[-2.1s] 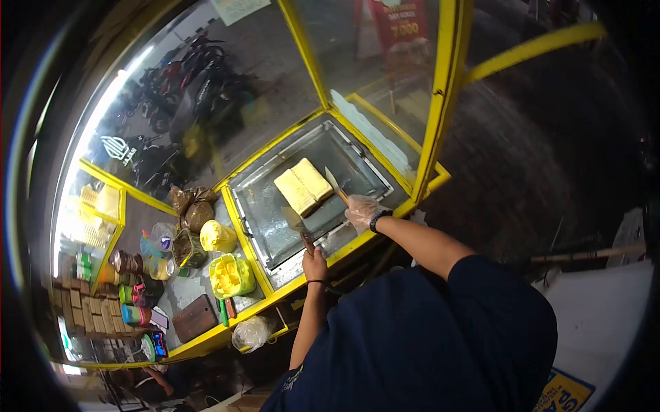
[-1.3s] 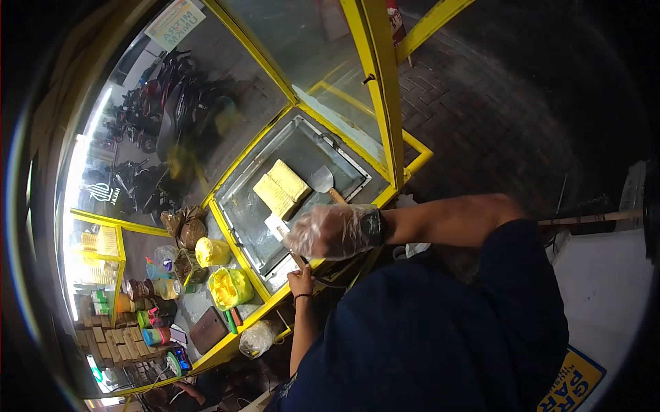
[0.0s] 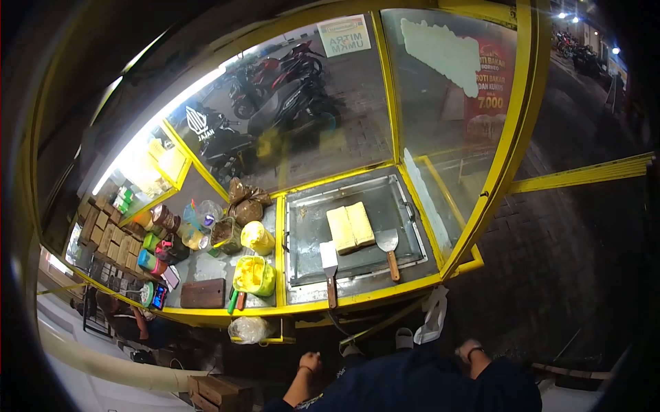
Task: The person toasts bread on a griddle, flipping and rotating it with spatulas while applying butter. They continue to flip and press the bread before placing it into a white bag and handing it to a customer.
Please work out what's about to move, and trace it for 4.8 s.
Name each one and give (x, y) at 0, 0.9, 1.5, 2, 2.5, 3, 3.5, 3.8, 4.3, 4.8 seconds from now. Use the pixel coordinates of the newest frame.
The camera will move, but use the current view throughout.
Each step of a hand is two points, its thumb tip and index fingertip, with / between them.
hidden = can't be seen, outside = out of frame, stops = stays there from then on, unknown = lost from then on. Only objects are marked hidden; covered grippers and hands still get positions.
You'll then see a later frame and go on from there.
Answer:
left hand: (320, 353)/(318, 357) (307, 408)/outside (307, 406)/(309, 408) outside (314, 406)/(316, 408) (309, 407)/(310, 409) (317, 407)/(314, 408) (318, 410)/(316, 411) (331, 402)/(329, 403) (349, 382)/(349, 384)
right hand: (459, 352)/(463, 350) (427, 380)/(429, 375) (412, 390)/(410, 385) (418, 388)/(418, 388) (410, 382)/(411, 381) (423, 394)/(425, 391) (416, 398)/(417, 393) (420, 400)/(422, 396) (433, 386)/(434, 383) (467, 382)/(469, 380)

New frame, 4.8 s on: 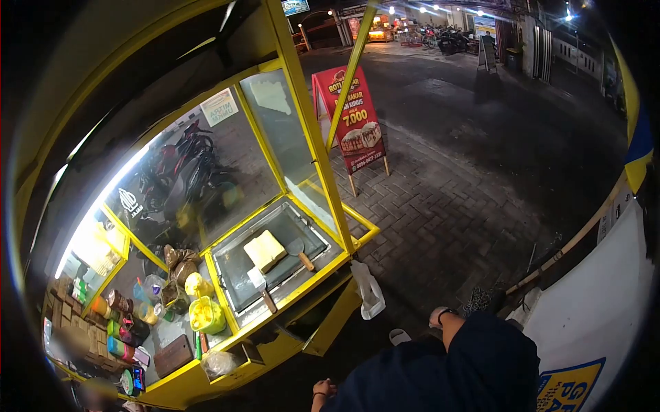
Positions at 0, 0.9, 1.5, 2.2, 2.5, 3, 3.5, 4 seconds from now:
left hand: (328, 377)/(330, 380) (333, 363)/(333, 365) (321, 367)/(321, 370) (315, 361)/(317, 363) (315, 372)/(317, 374) (314, 374)/(315, 377) (278, 345)/(278, 345) (267, 300)/(259, 309)
right hand: (433, 325)/(435, 324) (448, 299)/(443, 300) (420, 294)/(425, 294) (420, 302)/(424, 301) (408, 300)/(412, 299) (399, 301)/(402, 303) (362, 305)/(365, 304) (306, 267)/(315, 266)

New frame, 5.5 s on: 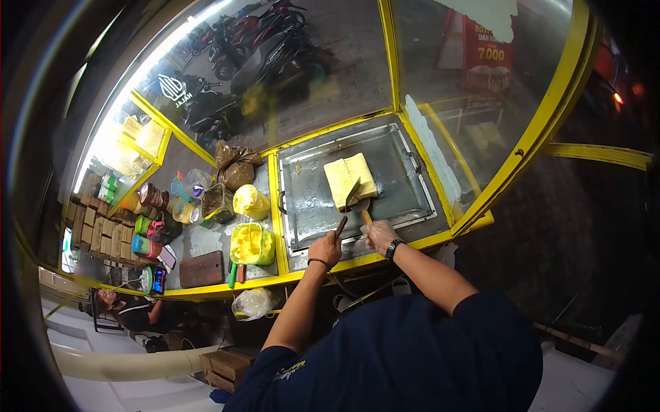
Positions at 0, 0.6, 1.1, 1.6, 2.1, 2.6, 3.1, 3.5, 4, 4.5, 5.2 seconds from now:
thick block of bread: (351, 179) (339, 167) (333, 165) (338, 182) (343, 179) (341, 181) (333, 191) (362, 193) (339, 192) stops
rectangular spatula with dark wooden handle: (346, 209) (326, 166) (321, 155) (331, 199) (322, 194) (310, 185) (311, 204) (336, 205) (306, 210) (322, 227) (313, 226)
wide scraper spatula with light wooden handle: (364, 210) (348, 181) (344, 173) (371, 216) (384, 189) (388, 183) (379, 205) (387, 201) (386, 175) (381, 208) (407, 165)
left hand: (340, 240)/(332, 240) (309, 186)/(305, 183) (296, 172)/(295, 170) (320, 230)/(313, 232) (323, 214)/(319, 218) (306, 203)/(307, 211) (305, 225)/(302, 229) (323, 230)/(321, 230) (299, 231)/(299, 236) (317, 255)/(312, 255) (302, 246)/(304, 245)
right hand: (362, 227)/(367, 232) (351, 193)/(355, 197) (344, 179)/(345, 183) (380, 227)/(377, 231) (381, 212)/(388, 212) (393, 205)/(396, 199) (390, 216)/(394, 218) (390, 205)/(390, 210) (388, 184)/(394, 189) (373, 229)/(377, 226) (408, 153)/(408, 154)

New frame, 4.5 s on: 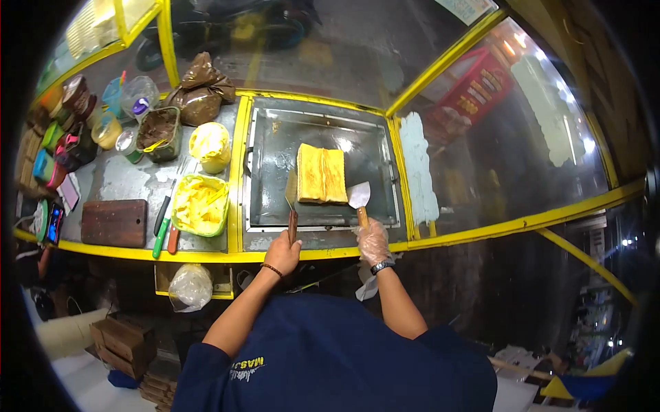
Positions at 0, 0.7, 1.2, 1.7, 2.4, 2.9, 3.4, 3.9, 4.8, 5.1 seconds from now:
thick block of bread: (322, 174) (322, 174) (322, 174) (322, 174) (322, 174) (322, 174) (347, 176) (348, 167) (350, 157) (342, 157)
rectangular spatula with dark wooden handle: (292, 206) (286, 201) (290, 198) (290, 196) (290, 196) (288, 201) (337, 216) (319, 170) (326, 171) (325, 202)
wide scraper spatula with light wooden handle: (361, 206) (396, 176) (365, 147) (375, 146) (348, 129) (365, 171) (361, 159) (388, 176) (374, 177) (368, 176)
left hand: (299, 242)/(289, 239) (287, 228)/(286, 226) (296, 222)/(294, 221) (295, 221)/(295, 223) (293, 225)/(290, 228) (291, 234)/(283, 234) (337, 245)/(329, 244) (316, 198)/(310, 197) (320, 201)/(317, 194) (332, 233)/(323, 232)
right hand: (361, 227)/(363, 225) (414, 169)/(411, 169) (381, 140)/(382, 139) (393, 141)/(391, 139) (357, 123)/(363, 122) (377, 182)/(381, 179) (375, 172)/(376, 172) (394, 194)/(397, 194) (375, 193)/(375, 196) (376, 199)/(379, 183)

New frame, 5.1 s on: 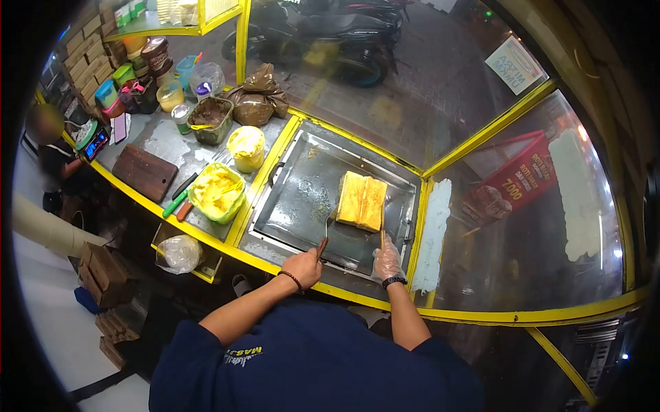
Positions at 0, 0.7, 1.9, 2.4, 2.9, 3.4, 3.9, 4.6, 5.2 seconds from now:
rectangular spatula with dark wooden handle: (326, 235) (317, 241) (303, 238) stops
wide scraper spatula with light wooden handle: (383, 228) (368, 233) (369, 259) stops
left hand: (318, 263)/(310, 260) (314, 271)/(307, 264) (235, 328)/(230, 328) (225, 336)/(221, 336) (221, 344)/(217, 344) stops
right hand: (378, 251)/(387, 236) (359, 256)/(361, 253) (331, 378)/(334, 377) (322, 395)/(322, 390) (315, 370)/(320, 367) (324, 378)/(326, 375) (322, 381)/(325, 379) (323, 385)/(326, 382) (320, 380)/(323, 378)

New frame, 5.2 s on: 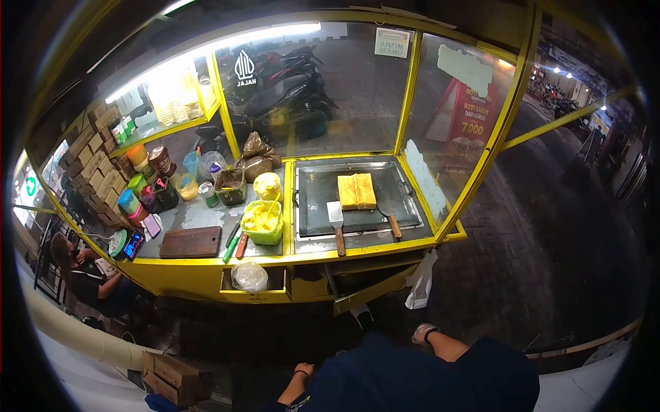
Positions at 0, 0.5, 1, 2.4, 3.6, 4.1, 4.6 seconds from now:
left hand: (313, 365)/(311, 367) (312, 366)/(311, 367) (309, 367)/(309, 367) (311, 372)/(309, 371) (310, 368)/(311, 367) (312, 369)/(312, 368) (316, 323)/(315, 327)
right hand: (419, 341)/(421, 340) (419, 340)/(420, 339) (421, 337)/(417, 335) (423, 336)/(420, 335) (421, 338)/(420, 337) (424, 334)/(419, 333) (403, 257)/(407, 262)

